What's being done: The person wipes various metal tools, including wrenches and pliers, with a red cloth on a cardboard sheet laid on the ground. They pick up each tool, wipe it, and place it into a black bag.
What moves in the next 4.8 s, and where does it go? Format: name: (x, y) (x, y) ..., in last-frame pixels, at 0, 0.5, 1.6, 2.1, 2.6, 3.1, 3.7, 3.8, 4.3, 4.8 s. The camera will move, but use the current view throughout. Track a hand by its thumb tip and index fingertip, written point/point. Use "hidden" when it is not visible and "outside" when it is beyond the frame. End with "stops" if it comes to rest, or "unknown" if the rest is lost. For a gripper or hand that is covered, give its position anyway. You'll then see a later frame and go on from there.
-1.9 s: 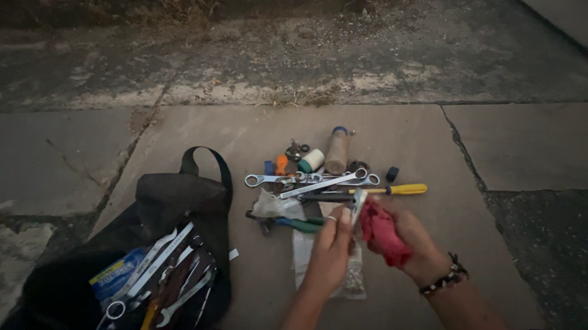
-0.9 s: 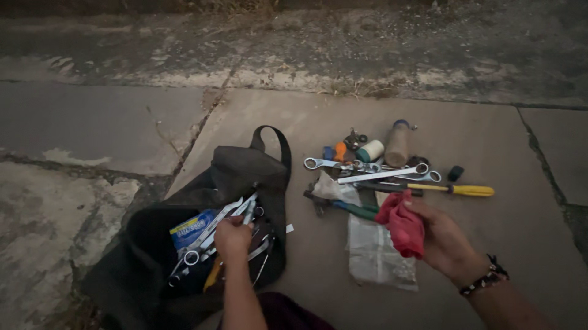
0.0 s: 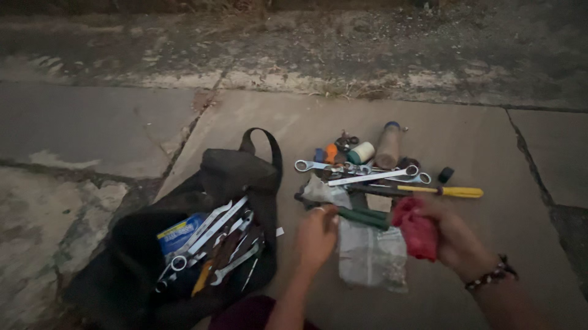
red cloth: (416, 227) (426, 248) hidden (424, 220) (390, 208) (415, 193) (424, 201) (412, 203) (398, 215) (401, 240)
long dark metal bar: (379, 191) (379, 191) (356, 180) (409, 186) (429, 193) (431, 202) (433, 213) (419, 208) (423, 194) (445, 252)
left hand: (335, 220)/(335, 209) (354, 219)/(349, 191) (353, 217)/(339, 186) (382, 218)/(379, 227) (383, 228)/(383, 240) (381, 228)/(380, 249) (393, 232)/(402, 253) (385, 229)/(398, 248) (396, 230)/(404, 243) (404, 225)/(400, 194)
right hand: (417, 210)/(406, 202) (415, 212)/(411, 217) (367, 191)/(368, 184) (427, 182)/(422, 187) (394, 231)/(386, 213) (398, 217)/(408, 193) (478, 188)/(423, 178) (463, 189)/(409, 180) (404, 204)/(390, 197) (392, 235)/(382, 217)

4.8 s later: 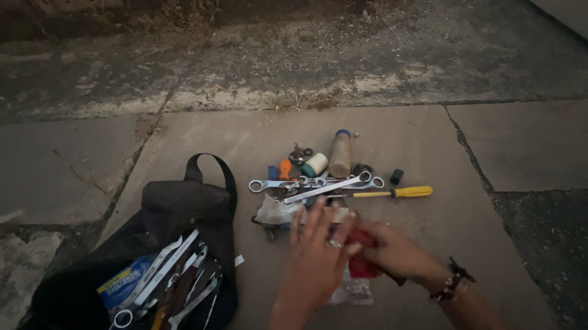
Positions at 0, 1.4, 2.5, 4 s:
red cloth: (361, 253) (352, 234) (373, 218) (358, 232)
long dark metal bar: (390, 272) (327, 242) (346, 232) (345, 247)
left hand: (357, 242)/(351, 210) (335, 248)/(320, 238) (335, 246)/(323, 244) (350, 250)/(345, 262)
right hand: (351, 250)/(342, 232) (363, 246)/(346, 220) (379, 206)/(369, 202) (361, 208)/(350, 224)

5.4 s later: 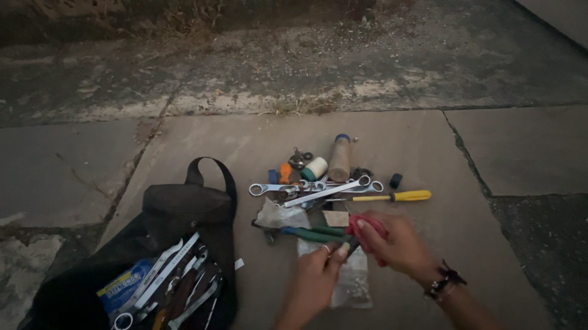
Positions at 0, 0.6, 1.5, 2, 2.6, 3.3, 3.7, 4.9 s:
red cloth: (367, 233) (343, 224) (363, 232) (340, 239) (370, 222) (375, 239) (410, 200) (398, 218)
long dark metal bar: (349, 248) (342, 275) (364, 258) hidden hidden (348, 237) (342, 227) (371, 235)
left hand: (346, 248)/(343, 263) (332, 240)/(352, 258) (334, 230)/(327, 227) (326, 228)/(321, 246) (324, 233)/(331, 248) (342, 238)/(326, 240) (323, 233)/(336, 266) (357, 243)/(365, 279)
right hand: (360, 223)/(355, 230) (345, 228)/(342, 213) (351, 223)/(354, 226) (345, 245)/(343, 231) (344, 250)/(341, 232) (369, 253)/(376, 246) (427, 189)/(408, 186) (417, 196)/(389, 195)

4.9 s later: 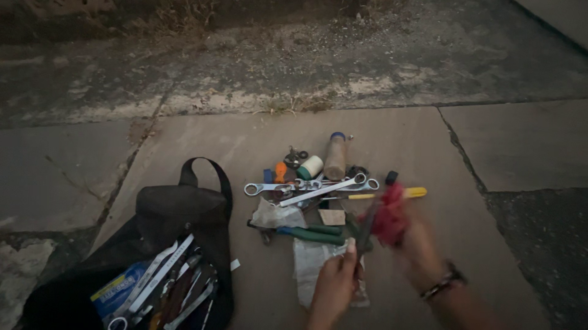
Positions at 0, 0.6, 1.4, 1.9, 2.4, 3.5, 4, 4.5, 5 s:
red cloth: (390, 216) (348, 242) (350, 237) (328, 252) (356, 247) (370, 230) (371, 224) (387, 232) (386, 234)
long dark metal bar: (364, 234) (354, 225) (353, 228) (333, 231) (312, 234) (340, 236) (339, 230) (369, 235) (361, 234)
left hand: (350, 242)/(359, 277) (337, 249)/(350, 272) (333, 236)/(330, 252) (308, 221)/(310, 245) (275, 218)/(289, 228) (338, 245)/(324, 236) (334, 247)/(317, 228) (358, 236)/(347, 241) (350, 235)/(348, 259)
right hand: (409, 194)/(381, 194) (362, 224)/(341, 233) (364, 221)/(345, 225) (325, 258)/(329, 253) (348, 254)/(343, 242) (366, 212)/(354, 207) (367, 204)/(354, 205) (396, 207)/(391, 211) (391, 202)/(378, 215)

